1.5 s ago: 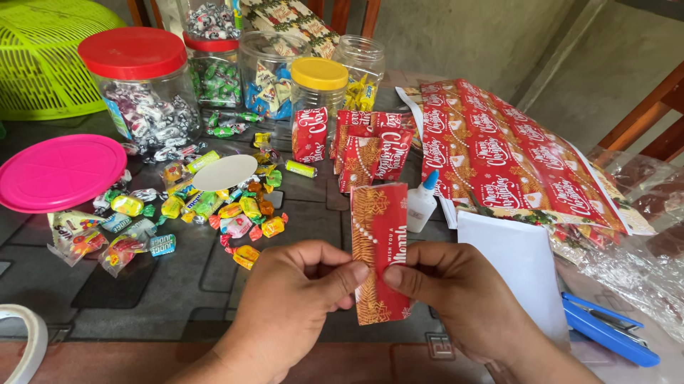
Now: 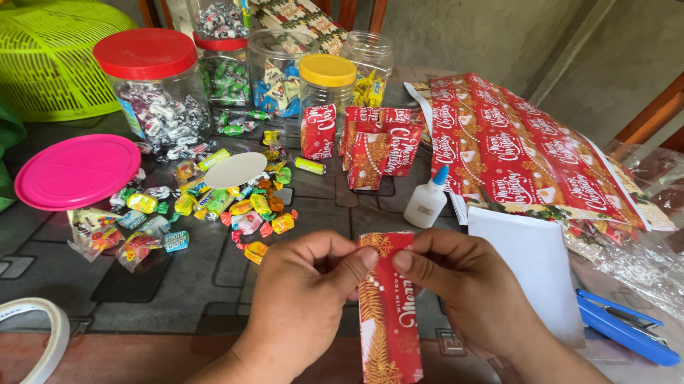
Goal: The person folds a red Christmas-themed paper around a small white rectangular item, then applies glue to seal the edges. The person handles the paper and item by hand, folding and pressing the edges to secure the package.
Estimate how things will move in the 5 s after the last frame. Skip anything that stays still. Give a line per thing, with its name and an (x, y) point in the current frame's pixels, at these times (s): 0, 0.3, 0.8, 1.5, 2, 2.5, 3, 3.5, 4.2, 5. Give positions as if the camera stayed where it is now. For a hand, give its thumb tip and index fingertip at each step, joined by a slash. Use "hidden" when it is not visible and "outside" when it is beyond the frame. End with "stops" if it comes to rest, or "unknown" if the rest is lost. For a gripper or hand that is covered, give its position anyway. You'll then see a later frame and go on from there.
small folded red Christmas paper bag: (389, 309) (392, 313) (383, 269) (385, 243) (375, 224) (366, 242) (403, 301) (387, 256) (374, 248) (364, 267)
left hand: (370, 255)/(367, 269) (385, 269)/(386, 272) (362, 257)/(357, 265) (369, 264)/(358, 269) (365, 260)/(362, 272) (361, 248)/(365, 265) (391, 280)/(384, 279) (378, 261)/(376, 260) (373, 259)/(376, 270) (359, 237)/(370, 243)
right hand: (403, 260)/(390, 258) (418, 245)/(410, 247) (400, 265)/(395, 265) (402, 269)/(393, 271) (392, 272)/(383, 271) (385, 289)/(379, 288) (418, 250)/(410, 247) (389, 266)/(373, 273) (377, 302)/(375, 309) (382, 294)/(380, 299)

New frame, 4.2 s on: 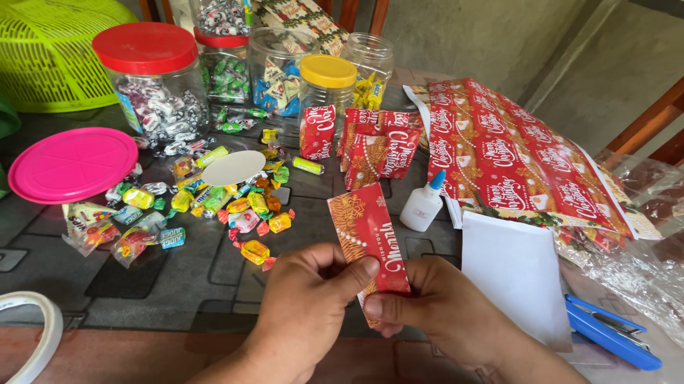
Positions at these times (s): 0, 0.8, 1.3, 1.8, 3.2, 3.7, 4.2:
small folded red Christmas paper bag: (372, 251) (361, 269) (351, 254) (361, 233) (383, 326) (367, 284) (367, 273)
left hand: (370, 262)/(373, 273) (357, 239)/(368, 246) (372, 253)/(367, 250) (360, 264)/(322, 220) (365, 276)/(356, 265) (351, 343)/(363, 331) (342, 324)/(354, 320)
right hand: (373, 304)/(371, 311) (378, 296)/(376, 301) (386, 288)/(388, 275) (400, 282)/(389, 256) (384, 281)/(379, 269) (387, 337)/(380, 327) (394, 319)/(387, 308)

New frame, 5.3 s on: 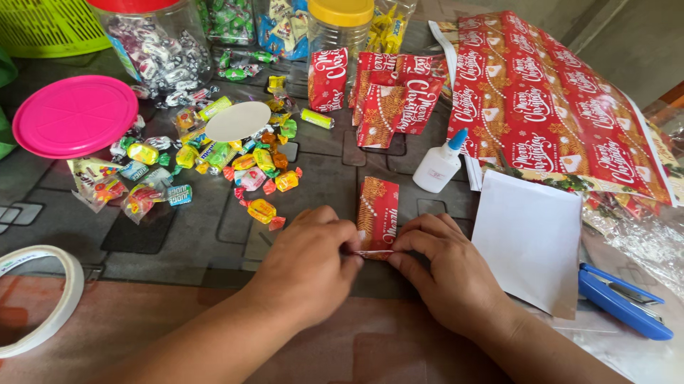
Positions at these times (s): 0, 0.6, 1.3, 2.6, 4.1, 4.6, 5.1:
small folded red Christmas paper bag: (376, 219) (372, 219) (374, 221) (373, 216) (374, 225) (400, 233) (393, 209)
left hand: (355, 259)/(355, 250) (359, 257)/(355, 250) (356, 248)/(348, 247) (357, 262)/(362, 260) (349, 266)/(347, 257) (380, 253)/(384, 224) (373, 250)/(381, 228)
right hand: (394, 260)/(396, 250) (395, 261)/(397, 252) (394, 255)/(397, 252) (393, 259)/(378, 247) (398, 262)/(402, 251) (414, 259)/(408, 243) (405, 248)/(409, 227)

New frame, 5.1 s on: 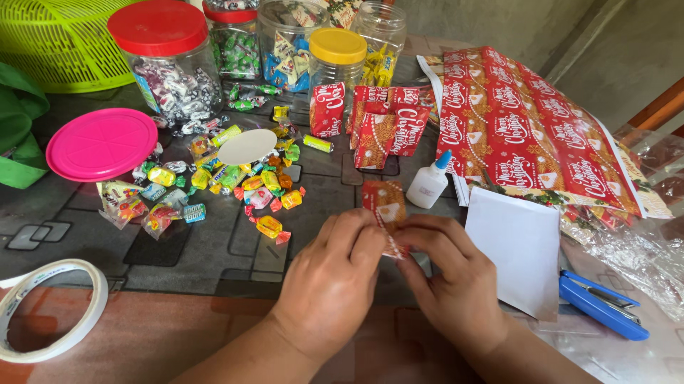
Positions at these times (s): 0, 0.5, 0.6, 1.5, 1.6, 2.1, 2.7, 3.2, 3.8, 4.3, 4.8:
small folded red Christmas paper bag: (387, 219) (377, 231) (376, 230) (374, 233) (373, 233) (373, 233) (372, 229) (373, 230) (373, 233) (373, 227) (392, 242)
left hand: (370, 255)/(377, 235) (366, 278)/(371, 267) (366, 277)/(367, 272) (360, 261)/(350, 259) (361, 260)/(352, 258) (364, 258)/(349, 257) (356, 264)/(371, 252) (362, 263)/(358, 255) (350, 264)/(353, 240) (370, 261)/(365, 253) (382, 232)/(371, 232)
right hand: (399, 254)/(401, 234) (388, 278)/(390, 262) (391, 281)/(389, 265) (394, 258)/(403, 260) (394, 258)/(403, 260) (392, 259)/(401, 259) (393, 264)/(391, 252) (379, 266)/(384, 255) (397, 263)/(391, 251) (410, 271)/(388, 240) (421, 251)/(430, 225)

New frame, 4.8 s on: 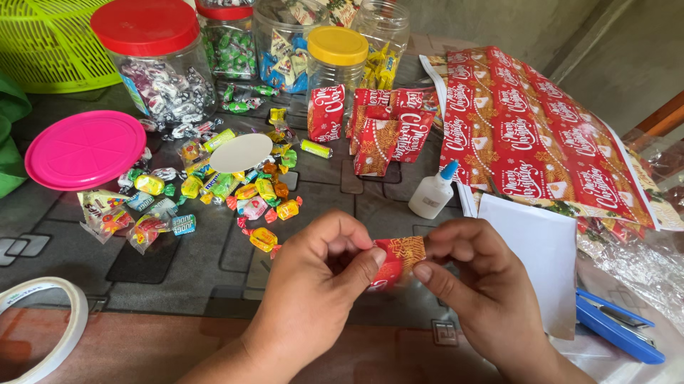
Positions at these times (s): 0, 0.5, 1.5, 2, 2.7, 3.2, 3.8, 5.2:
small folded red Christmas paper bag: (393, 262) (399, 273) (407, 271) (404, 288) (385, 276) (414, 253) (416, 249) (387, 225)
left hand: (382, 254)/(371, 253) (388, 265)/(388, 251) (393, 277)/(393, 269) (396, 284)/(387, 279) (399, 318)/(385, 215) (391, 283)/(413, 182) (436, 302)/(423, 219) (376, 206)/(367, 193)
right hand: (424, 272)/(433, 243) (427, 271)/(432, 244) (413, 279)/(420, 262) (419, 280)/(427, 269) (440, 280)/(425, 254) (421, 274)/(430, 214) (471, 237)/(450, 213) (442, 254)/(440, 234)

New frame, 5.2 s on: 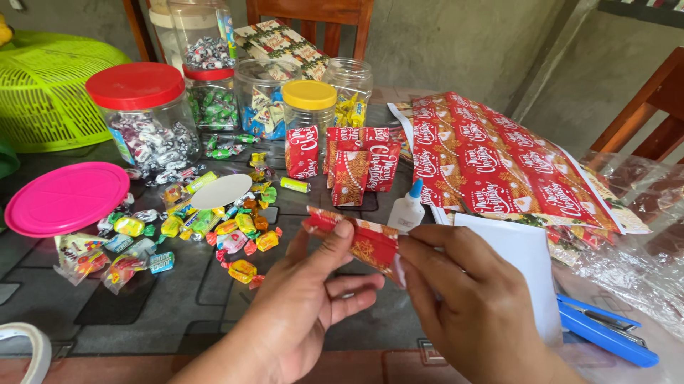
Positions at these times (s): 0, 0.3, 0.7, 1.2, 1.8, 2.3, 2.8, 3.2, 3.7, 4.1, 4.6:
small folded red Christmas paper bag: (358, 243) (346, 237) (347, 237) (334, 242) (338, 244) (341, 246) (344, 237) (341, 243) (341, 245) (371, 212) (361, 222)
left hand: (345, 224)/(342, 221) (334, 220)/(298, 219) (328, 219)/(310, 197) (327, 212)/(311, 201) (333, 216)/(314, 210) (334, 217)/(326, 207) (321, 228)/(317, 185) (302, 219)/(337, 214) (315, 216)/(354, 224) (367, 257)/(372, 250) (364, 256)/(369, 259)
right hand: (410, 263)/(404, 242) (387, 282)/(380, 262) (395, 284)/(390, 237) (373, 308)/(366, 285) (372, 293)/(362, 274) (365, 295)/(367, 275) (378, 273)/(383, 229) (368, 284)/(371, 237) (370, 279)/(366, 249) (399, 252)/(396, 250) (387, 253)/(386, 246)

